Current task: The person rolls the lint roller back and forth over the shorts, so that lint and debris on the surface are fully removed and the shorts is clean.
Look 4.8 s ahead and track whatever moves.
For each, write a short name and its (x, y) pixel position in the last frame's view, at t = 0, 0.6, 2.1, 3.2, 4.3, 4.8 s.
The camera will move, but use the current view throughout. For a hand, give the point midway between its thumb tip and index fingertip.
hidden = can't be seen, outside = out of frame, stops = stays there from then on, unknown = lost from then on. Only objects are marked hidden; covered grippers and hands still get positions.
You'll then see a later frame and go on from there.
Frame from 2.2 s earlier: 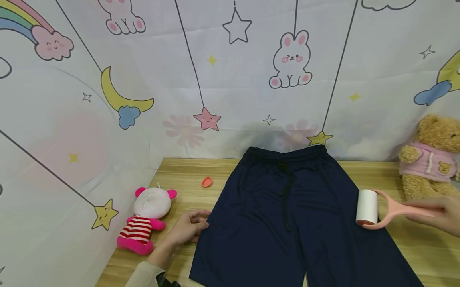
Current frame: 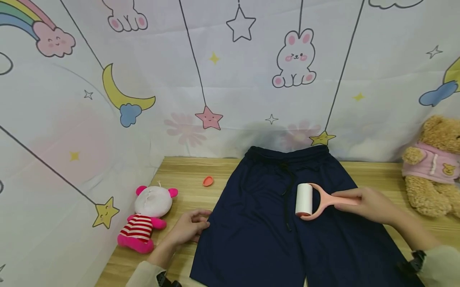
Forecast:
pink lint roller with white roll: (324, 201) (334, 212) (351, 237) hidden hidden (408, 236)
right hand: (328, 199) (339, 210) (356, 233) unknown

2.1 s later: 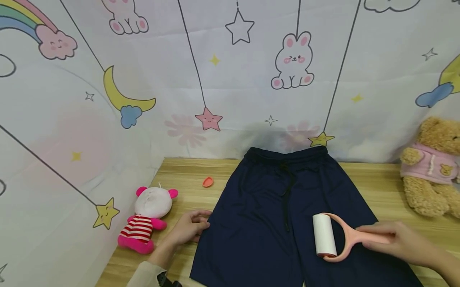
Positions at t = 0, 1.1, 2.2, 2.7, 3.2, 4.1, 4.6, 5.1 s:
pink lint roller with white roll: (349, 237) hidden hidden (406, 236) (380, 233) (338, 229) (329, 229) (330, 228)

